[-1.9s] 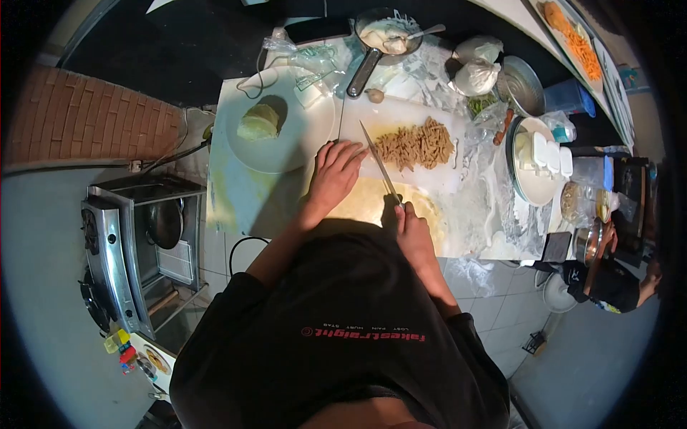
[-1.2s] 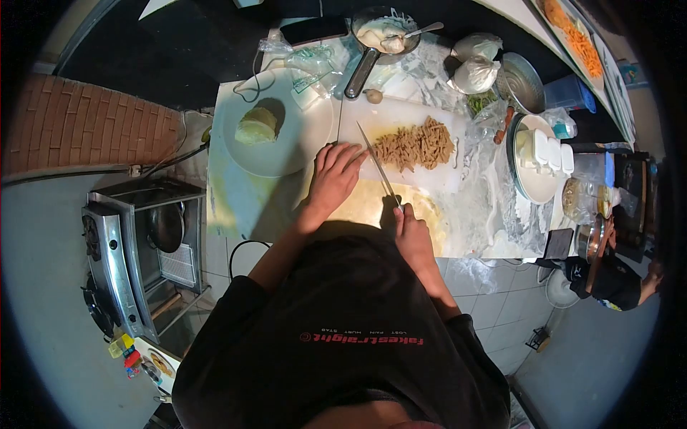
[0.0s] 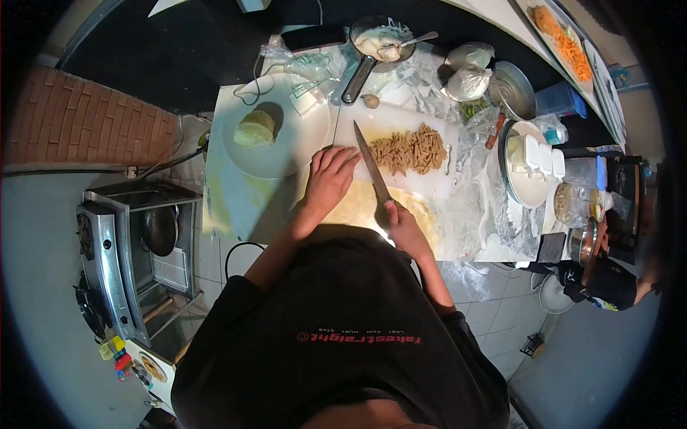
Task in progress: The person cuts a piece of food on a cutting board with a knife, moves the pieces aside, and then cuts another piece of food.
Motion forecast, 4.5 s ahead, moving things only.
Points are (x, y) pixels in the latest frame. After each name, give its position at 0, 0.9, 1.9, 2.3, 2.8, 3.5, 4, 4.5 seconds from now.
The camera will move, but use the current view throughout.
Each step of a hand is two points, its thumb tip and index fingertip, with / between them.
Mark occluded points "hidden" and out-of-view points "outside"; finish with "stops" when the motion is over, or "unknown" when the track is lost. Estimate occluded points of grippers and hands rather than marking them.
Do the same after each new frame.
kitchen knife: (378, 181) (424, 203) (472, 167) (474, 169) (474, 175) (474, 175) (476, 177) (508, 188)
pile of brown meat strips: (409, 151) (420, 154) (414, 151) (424, 149) (411, 151) (421, 156) stops
brown meatball: (370, 101) (370, 101) (370, 101) (370, 101) (370, 101) (370, 101) (370, 109) (380, 126)
left hand: (351, 170)/(359, 156) (370, 169)/(371, 163) (375, 168)/(367, 134) (413, 175)/(403, 136) (412, 173)/(404, 134) (418, 143)/(418, 119) (376, 124)/(384, 107) (395, 207)/(392, 158)
right hand: (389, 202)/(389, 209) (430, 235)/(426, 238) (476, 179)/(480, 184) (475, 176)/(484, 174) (433, 150)/(432, 130) (443, 149)/(437, 132) (472, 195)/(479, 183) (473, 319)/(430, 284)

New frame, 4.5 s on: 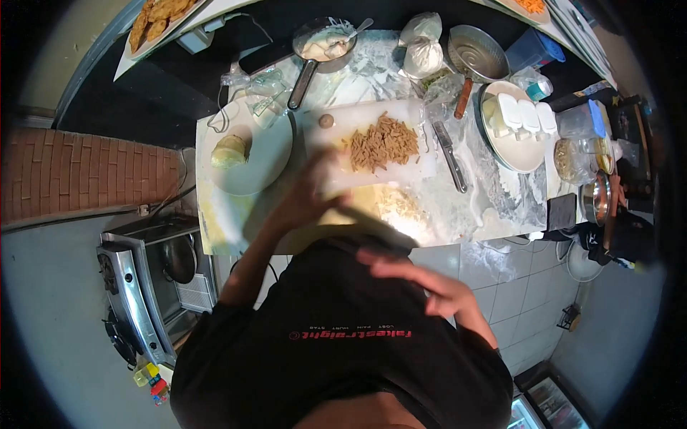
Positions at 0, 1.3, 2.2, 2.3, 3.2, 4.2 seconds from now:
kitchen knife: (448, 150) (448, 153) (441, 177) (432, 177) (357, 181) (348, 177)
brown meatball: (325, 121) (325, 121) (328, 124) (327, 124) (319, 153) (318, 156)
left hand: (350, 198)/(341, 152) (307, 282)/(328, 277) (329, 140)/(333, 121) (327, 135)/(331, 119) (324, 160)/(318, 149) (324, 161)/(317, 150)
right hand: (430, 306)/(376, 271) (440, 183)/(448, 168) (446, 218)/(446, 217) (435, 216)/(434, 218) (370, 213)/(376, 211) (359, 211)/(367, 209)

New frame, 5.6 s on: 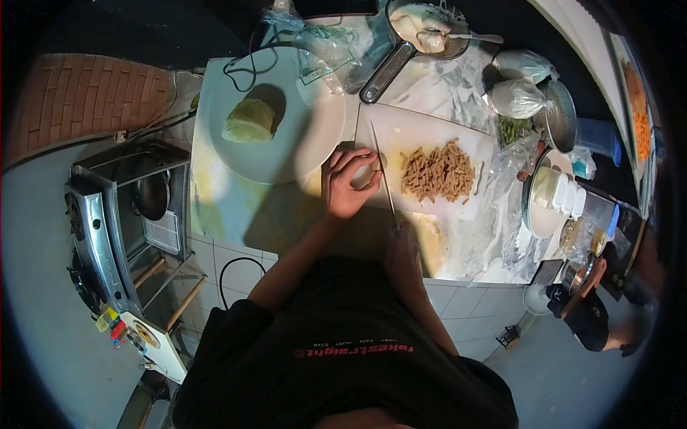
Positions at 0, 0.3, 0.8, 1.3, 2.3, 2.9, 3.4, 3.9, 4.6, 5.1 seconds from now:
kitchen knife: (389, 194) (388, 191) (384, 179) (406, 192) (400, 190) (403, 194) (406, 200) (399, 199) (396, 188) (397, 183)
brown meatball: (376, 164) (378, 163) (372, 160) (363, 171) (382, 155) (392, 170) (387, 176) (383, 173) (385, 162) (383, 159)
left hand: (374, 174)/(374, 156) (375, 175)/(374, 156) (370, 173)/(369, 152) (365, 179)/(362, 162) (380, 164)/(381, 154) (384, 175)/(380, 164) (381, 185)/(388, 177) (384, 183)/(381, 170) (381, 170)/(380, 157) (380, 168)/(379, 156)
right hand: (388, 238)/(399, 226) (388, 231)/(400, 219) (387, 213)/(398, 209) (405, 236)/(411, 228) (398, 230)/(406, 221) (400, 232)/(406, 227) (402, 239)/(408, 234) (399, 239)/(405, 233) (397, 228)/(405, 226) (402, 223)/(411, 216)

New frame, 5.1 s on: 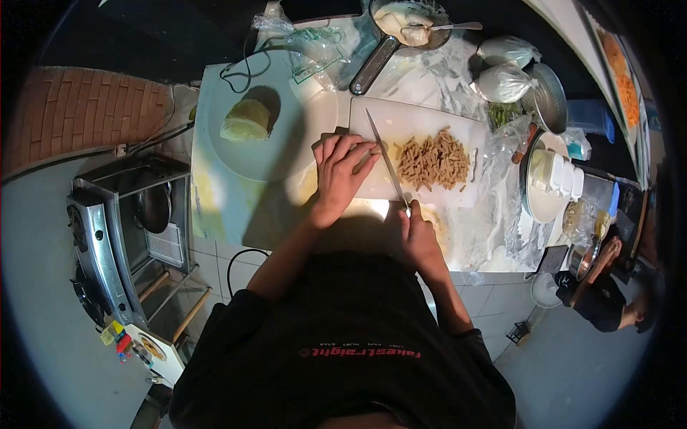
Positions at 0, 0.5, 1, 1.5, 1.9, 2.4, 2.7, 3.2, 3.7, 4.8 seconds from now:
kitchen knife: (393, 174) (384, 167) (404, 190) (397, 198) (391, 203) (390, 206) (388, 203) (389, 201) (387, 198) (411, 192)
brown meatball: (377, 149) (374, 150) (383, 148) (373, 157) (366, 164) (368, 168) (368, 167) (368, 166) (369, 166) (368, 153)
left hand: (374, 159)/(372, 147) (375, 158)/(372, 147) (377, 145)/(373, 130) (379, 155)/(376, 133) (364, 169)/(360, 159) (368, 175)/(367, 165) (368, 175)/(364, 165) (367, 174)/(363, 164) (367, 173)/(363, 163) (369, 163)/(368, 146)
right hand: (401, 212)/(410, 207) (391, 200)/(401, 197) (408, 231)/(416, 230) unknown

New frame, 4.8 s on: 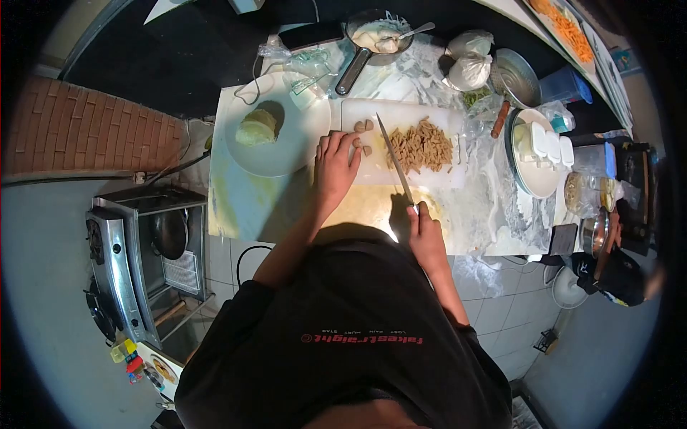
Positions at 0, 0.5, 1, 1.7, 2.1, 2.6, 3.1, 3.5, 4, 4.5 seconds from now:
kitchen knife: (400, 173) (392, 184) (392, 186) (395, 190) (395, 184) stops
brown meatball: (357, 143) hidden hidden hidden (371, 156) stops
left hand: (360, 151)/(357, 137) (367, 161)/(369, 147) (372, 160)/(367, 153) (370, 162)/(363, 154) (371, 163)/(368, 152) (373, 166)/(369, 157) unknown
right hand: (409, 209)/(416, 209) (404, 218)/(411, 217) (404, 216)/(409, 216) (405, 222)/(411, 223) (406, 217)/(410, 221) (404, 215)/(409, 217) (402, 215)/(408, 218) (399, 215)/(406, 216) (394, 213)/(402, 214) (401, 212)/(407, 215)

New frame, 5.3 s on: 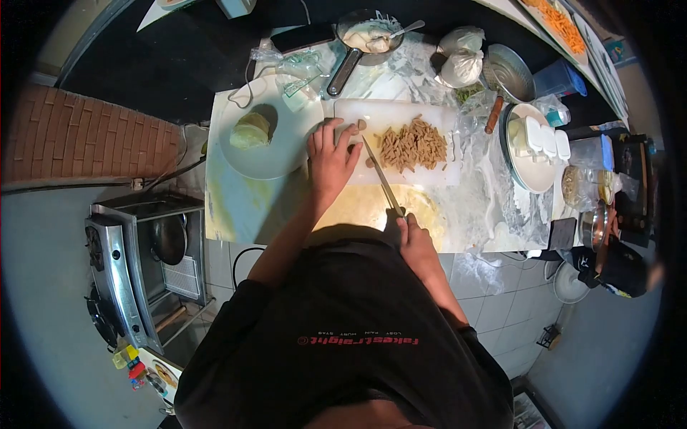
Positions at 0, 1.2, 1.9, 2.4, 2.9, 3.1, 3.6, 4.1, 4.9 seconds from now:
kitchen knife: (390, 191) (387, 188) (387, 182) (385, 183) (383, 181) (382, 181) (381, 178) (387, 186) (394, 190)
left hand: (357, 145)/(353, 128) (371, 172)/(369, 162) (368, 168)/(364, 158) (368, 168)/(364, 158) (368, 168)/(365, 161) (367, 167)/(365, 162) (365, 164)/(363, 156) (367, 164)/(363, 156) (353, 135)/(359, 121)
right hand: (400, 220)/(406, 221) (400, 219)/(405, 219) (400, 217)/(407, 217) (398, 217)/(404, 220) (394, 215)/(402, 219) (393, 213)/(401, 216) (394, 205)/(393, 209) (400, 217)/(407, 222) (407, 224)/(412, 229)

